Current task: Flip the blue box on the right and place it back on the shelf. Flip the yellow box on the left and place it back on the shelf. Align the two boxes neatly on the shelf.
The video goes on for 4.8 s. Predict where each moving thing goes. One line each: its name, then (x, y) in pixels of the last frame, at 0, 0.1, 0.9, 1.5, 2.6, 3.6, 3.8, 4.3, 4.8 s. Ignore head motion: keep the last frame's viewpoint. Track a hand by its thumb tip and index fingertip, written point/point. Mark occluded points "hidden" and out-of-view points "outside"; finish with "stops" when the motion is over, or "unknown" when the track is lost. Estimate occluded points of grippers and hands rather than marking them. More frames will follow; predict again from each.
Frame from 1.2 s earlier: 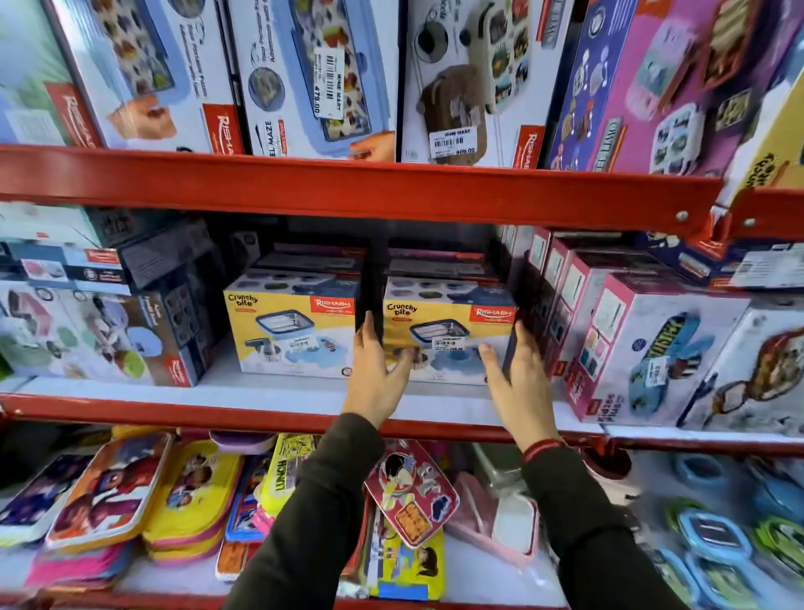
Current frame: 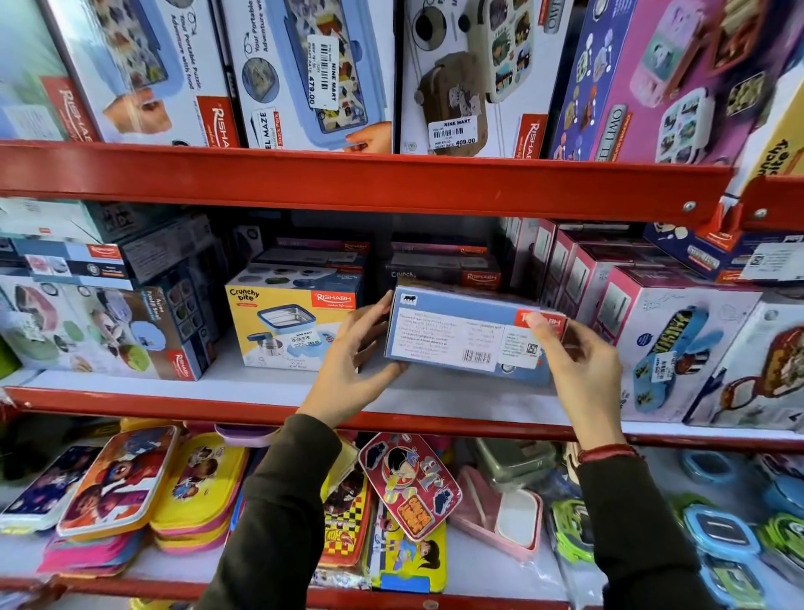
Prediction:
Crunchy Bite lunch box carton, yellow and dark blue: (475, 333) (470, 314) (443, 328) stops
Crunchy Bite lunch box carton, yellow and dark blue: (295, 321) (295, 321) (295, 321) (295, 321) (279, 321) (274, 325) (277, 326) (260, 331) (227, 355)
left hand: (405, 362)/(391, 298) (404, 350)/(387, 295) (388, 323)/(386, 307) (358, 331)/(356, 305) (241, 373)/(224, 317) (225, 317)/(218, 294) (230, 325)/(220, 293) (208, 313)/(223, 298) (159, 339)/(198, 319)
right hand: (537, 319)/(536, 328) (535, 324)/(539, 320) (489, 339)/(512, 319) (473, 337)/(485, 315) (325, 374)/(351, 326) (337, 340)/(362, 315) (348, 354)/(364, 318) (350, 357)/(354, 320) (350, 381)/(347, 341)

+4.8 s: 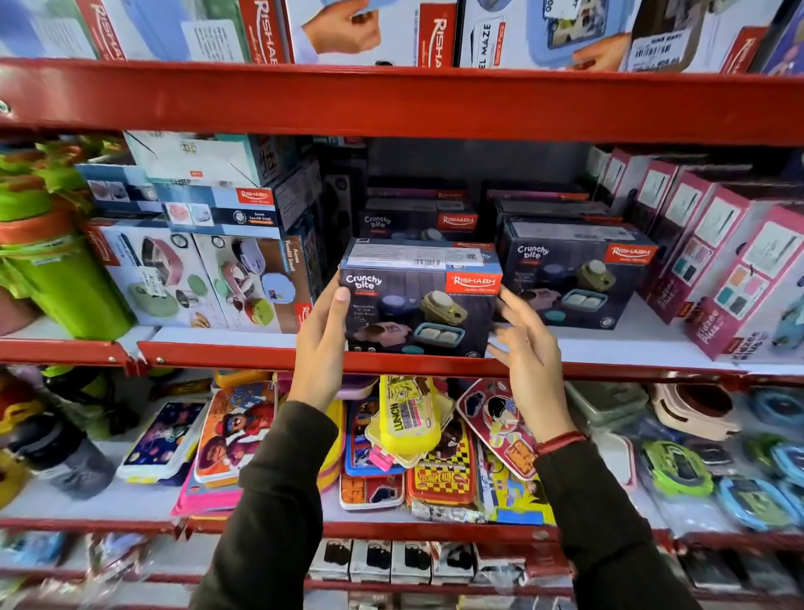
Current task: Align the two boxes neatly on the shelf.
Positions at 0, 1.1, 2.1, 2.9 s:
Crunchy Bite lunch box carton, yellow and dark blue: (575, 273) (592, 274) (655, 307) (723, 300)
Crunchy Bite lunch box carton, yellow and dark blue: (418, 299) (493, 293) stops
left hand: (345, 285)/(345, 268) (553, 246)/(504, 239) (573, 311)/(548, 280) outside
right hand: (511, 327)/(502, 287) (669, 269)/(660, 256) (743, 314)/(703, 291) outside

